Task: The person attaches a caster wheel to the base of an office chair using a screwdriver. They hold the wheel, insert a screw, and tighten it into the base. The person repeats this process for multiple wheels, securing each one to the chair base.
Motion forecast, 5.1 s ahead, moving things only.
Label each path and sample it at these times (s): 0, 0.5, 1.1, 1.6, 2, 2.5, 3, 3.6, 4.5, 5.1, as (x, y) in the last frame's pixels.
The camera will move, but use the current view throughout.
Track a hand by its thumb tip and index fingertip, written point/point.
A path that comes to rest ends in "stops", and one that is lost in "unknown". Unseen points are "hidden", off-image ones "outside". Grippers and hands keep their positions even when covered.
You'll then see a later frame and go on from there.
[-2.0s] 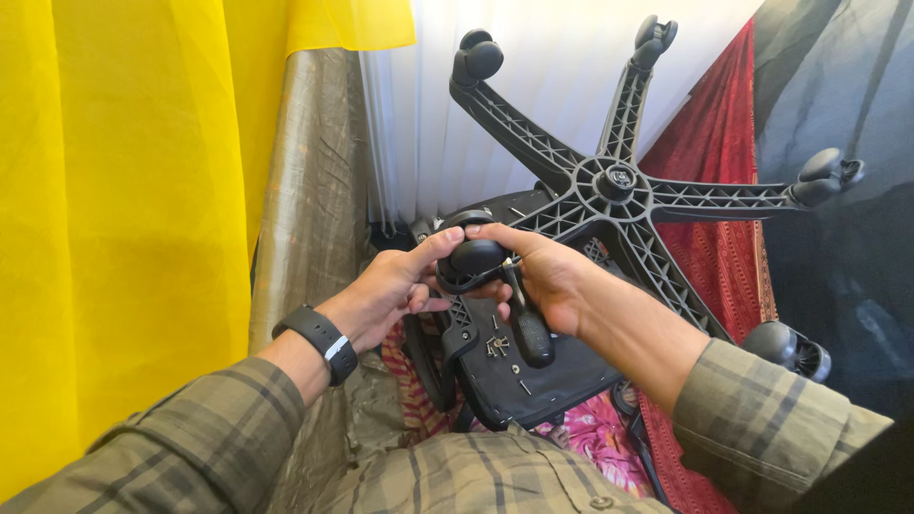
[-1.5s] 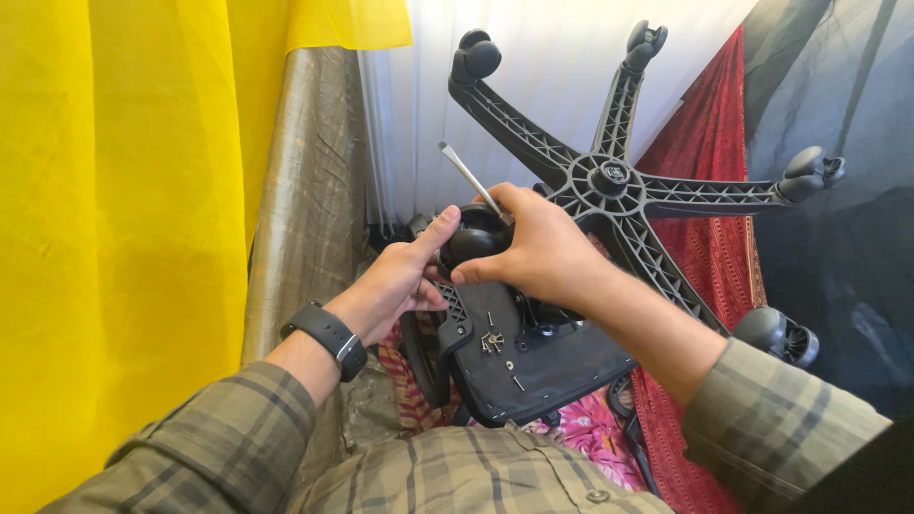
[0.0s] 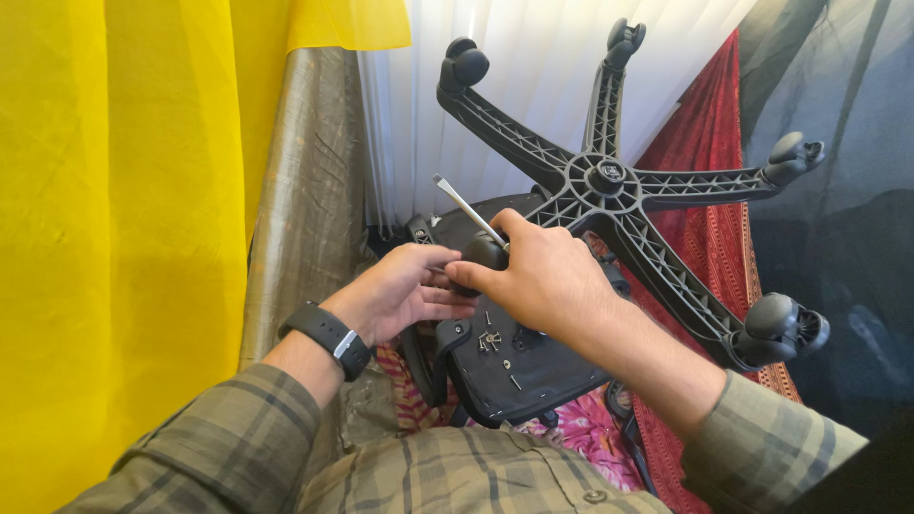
black-handled flathead screwdriver: (503, 244) (542, 280) (506, 258) (505, 255) (514, 257) (514, 262) (524, 269) (521, 281) stops
black twin caster wheel: (483, 253) (485, 272) (458, 255) (452, 245) (447, 240) (447, 245) (451, 243) (455, 244) stops
black five-legged office chair base: (601, 181) (602, 182) (602, 189) (603, 190) (602, 187) (607, 191) (612, 186) (620, 186) (626, 181) (622, 175)
left hand: (455, 248)/(468, 271) (465, 231)/(492, 252) (439, 190)/(471, 241) (458, 222)/(473, 240) (461, 221)/(464, 227) (452, 218)/(468, 233) (459, 224)/(466, 233) (465, 227)/(472, 250) (479, 228)/(484, 253) (474, 230)/(484, 247)
right hand: (451, 268)/(502, 240) (468, 225)/(486, 279) (475, 230)/(466, 268) (473, 222)/(465, 254) (480, 230)/(472, 253) (475, 236)/(473, 259) (480, 228)/(486, 264) (484, 231)/(469, 266) (494, 242)/(474, 258) (485, 237)/(470, 262)

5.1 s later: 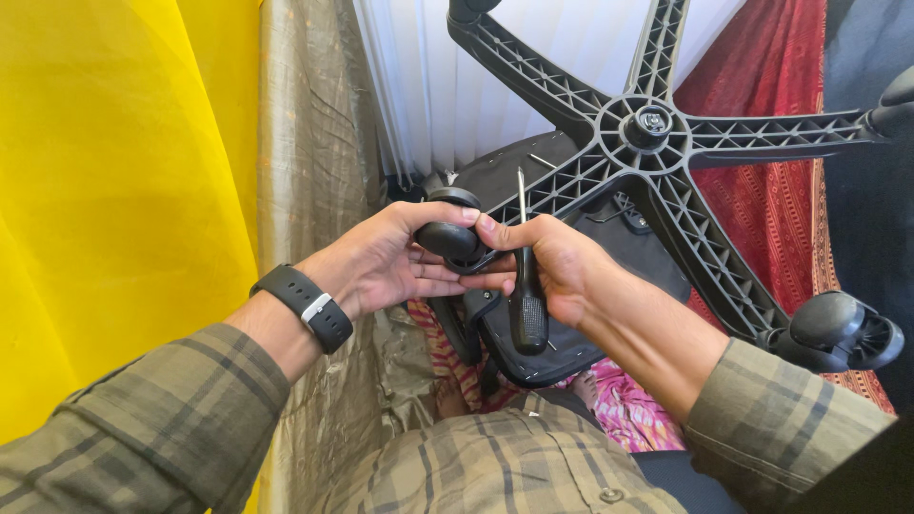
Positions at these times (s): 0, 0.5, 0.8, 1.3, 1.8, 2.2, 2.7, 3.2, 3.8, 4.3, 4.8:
black-handled flathead screwdriver: (526, 261) (520, 264) (541, 239) (531, 151) (478, 149) (485, 111) (487, 157) (473, 174) (460, 202) (456, 194) (437, 218)
black twin caster wheel: (450, 230) (446, 216) (442, 214) (437, 199) (441, 204) (443, 200) (456, 202) (452, 201) (443, 206) (438, 199) (433, 201)
black five-legged office chair base: (643, 136) (642, 149) (637, 140) (659, 144) (642, 141) (667, 147) (649, 140) (640, 137) (633, 152) (627, 148) (624, 144)
left hand: (464, 214)/(480, 228) (458, 198)/(460, 210) (457, 191)/(464, 198) (466, 231)/(432, 182) (447, 237)/(449, 168) (431, 217)/(469, 160) (441, 226)/(457, 167) (455, 250)/(458, 181) (450, 262)/(455, 180) (449, 240)/(453, 154) (448, 249)/(446, 167)
right hand: (482, 217)/(469, 243) (486, 212)/(478, 256) (508, 187)/(524, 225) outside/(600, 81) outside/(533, 72) outside/(571, 52) outside/(566, 79) (483, 0)/(536, 93) (467, 62)/(513, 141) (453, 30)/(503, 118) (435, 49)/(497, 146)

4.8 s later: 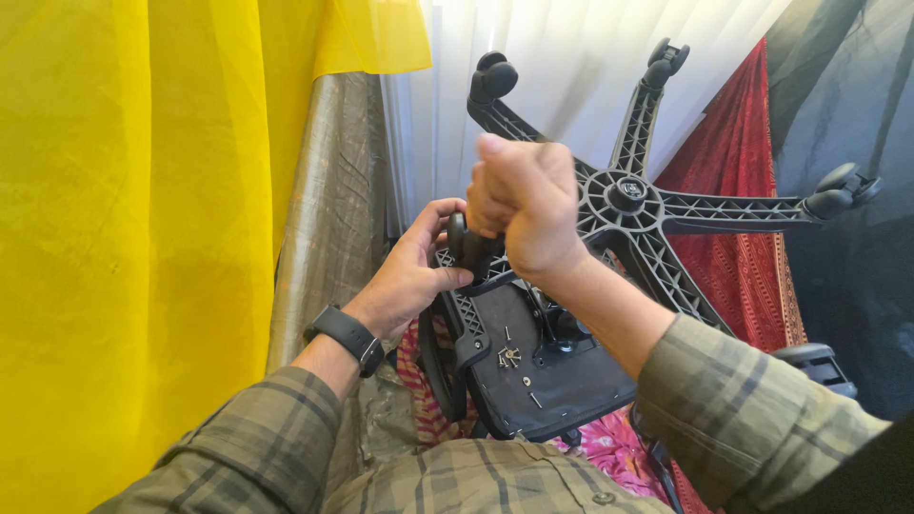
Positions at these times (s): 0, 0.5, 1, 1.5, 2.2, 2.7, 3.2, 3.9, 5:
black-handled flathead screwdriver: (483, 243) (503, 192) (500, 168) (502, 186) (493, 216) (482, 244) (567, 254) (512, 276) (512, 277)
black twin caster wheel: (461, 240) (472, 239) (471, 238) (471, 240) (468, 239) (462, 241) (472, 235) (458, 219) (459, 221)
left hand: (472, 282)/(474, 213) (474, 277)/(469, 210) (474, 278)/(472, 212) (474, 279)/(472, 215) (469, 279)/(471, 212) (464, 281)/(472, 217) (464, 262)/(459, 214) (461, 232)/(473, 255) (463, 239)/(468, 254)
right hand: (493, 120)/(532, 191) (527, 75)/(545, 157) (539, 40)/(564, 132) (554, 46)/(585, 132) (543, 89)/(559, 166) (529, 122)/(547, 186) (532, 170)/(553, 208) (475, 227)/(475, 247) (480, 228)/(481, 242)

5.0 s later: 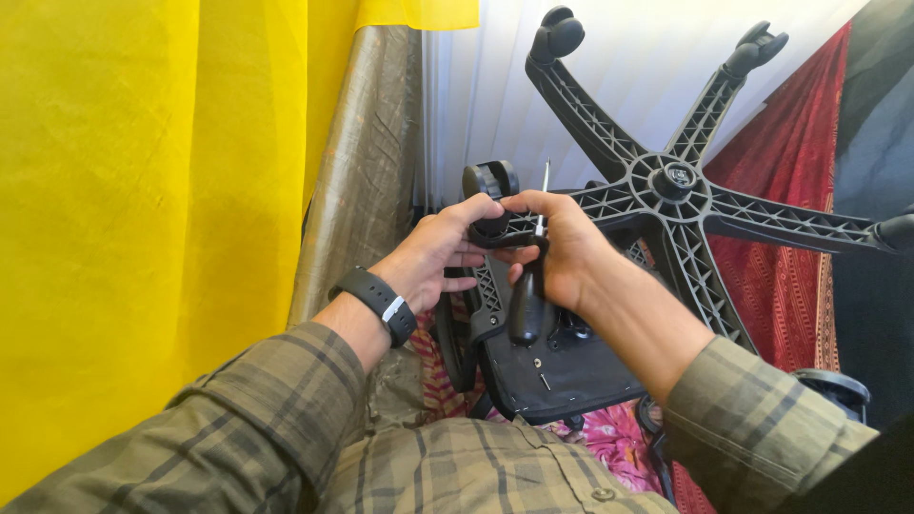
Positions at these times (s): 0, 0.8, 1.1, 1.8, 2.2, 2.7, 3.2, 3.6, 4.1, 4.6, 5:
black-handled flathead screwdriver: (538, 254) (586, 230) (568, 236) (552, 289) (548, 303) (556, 301) (590, 320) (543, 211) (555, 195) (545, 188) (536, 188)
black twin caster wheel: (490, 188) (504, 215) (507, 224) (508, 250) (514, 257) (520, 266) (525, 265) (519, 244) (525, 234) stops
black five-legged office chair base: (668, 187) (668, 179) (671, 185) (674, 192) (673, 189) (672, 180) (668, 186) (659, 176) (650, 172) (655, 173) (657, 176)
left hand: (494, 208)/(494, 225) (488, 182)/(501, 213) (496, 190)/(494, 219) (509, 216)/(492, 251) (522, 221)/(503, 262) (515, 227)/(513, 263) (525, 227)/(515, 274) (505, 221)/(516, 249) (521, 269)/(524, 222) (513, 257)/(511, 216) (522, 264)/(519, 226)
right hand: (512, 198)/(510, 213) (503, 178)/(532, 206) (511, 199)/(516, 223) (519, 226)/(506, 256) (530, 236)/(509, 262) (531, 240)/(518, 263) (536, 241)/(537, 281) (489, 269)/(546, 228) (524, 244)/(536, 216) (498, 250)/(539, 202) (514, 257)/(525, 198)

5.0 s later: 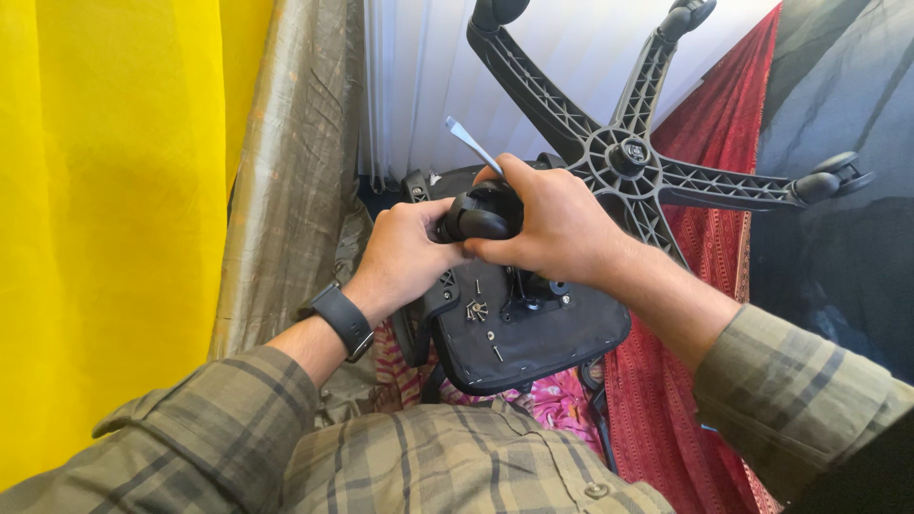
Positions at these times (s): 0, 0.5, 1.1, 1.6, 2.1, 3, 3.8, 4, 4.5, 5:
black-handled flathead screwdriver: (498, 171) (520, 200) (544, 232) (537, 271) (540, 252) (558, 255) (546, 292) (502, 190) (509, 185) (502, 199)
black twin caster wheel: (486, 213) (483, 207) (495, 200) (481, 205) (482, 216) (480, 213) (464, 220) (446, 201) (474, 172) (470, 211)
left hand: (482, 252)/(479, 210) (473, 240)/(459, 199) (484, 233)/(465, 200) (479, 238)/(453, 207) (458, 230)/(465, 212) (460, 252)/(476, 199) (461, 249)/(467, 205) (460, 243)/(455, 208) (454, 235)/(451, 205) (456, 244)/(450, 203)
right hand: (474, 245)/(487, 182) (476, 235)/(490, 187) (489, 190)/(491, 215) (466, 207)/(489, 232) (479, 191)/(476, 226) (462, 185)/(479, 223) (467, 207)/(470, 264) (446, 213)/(428, 198) (431, 259)/(420, 216) (459, 254)/(443, 171)

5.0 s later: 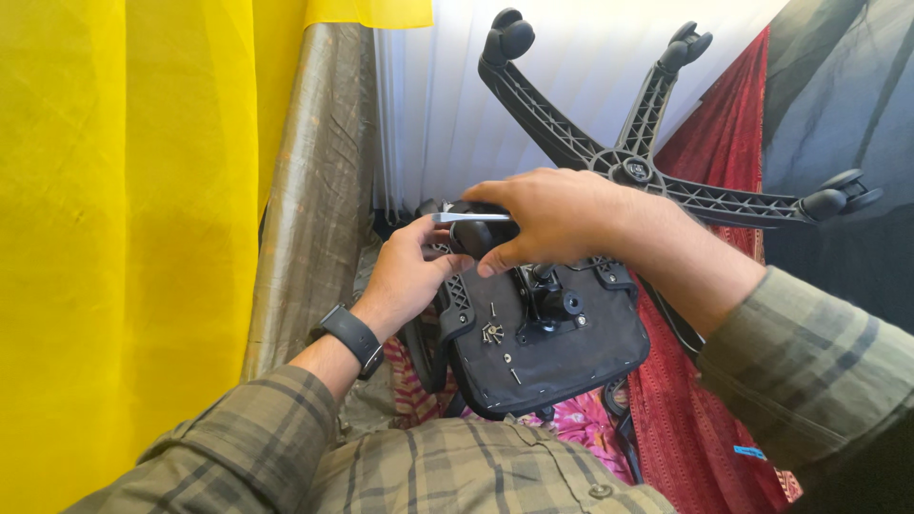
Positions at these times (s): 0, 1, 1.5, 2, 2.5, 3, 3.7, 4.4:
black-handled flathead screwdriver: (507, 217) (502, 228) (472, 243) (479, 213) (507, 167) (565, 278) (536, 216) (540, 219)
black twin caster wheel: (478, 230) (455, 199) (475, 189) (486, 181) (478, 189) (463, 201) (496, 206) (469, 215)
black five-legged office chair base: (627, 174) (628, 173) (629, 182) (629, 181) (632, 174) (635, 183) (643, 183) (651, 180)
left hand: (469, 262)/(461, 225) (455, 257)/(453, 224) (462, 253)/(455, 212) (457, 245)/(461, 210) (458, 249)/(454, 220) (485, 232)/(441, 156) (506, 234)/(462, 197) (491, 182)/(455, 215)
right hand: (470, 269)/(452, 196) (465, 256)/(477, 260) (436, 261)/(501, 277) (430, 255)/(436, 237) (456, 194)/(496, 236) (545, 261)/(547, 248) (504, 238)/(511, 203) (507, 251)/(507, 199)

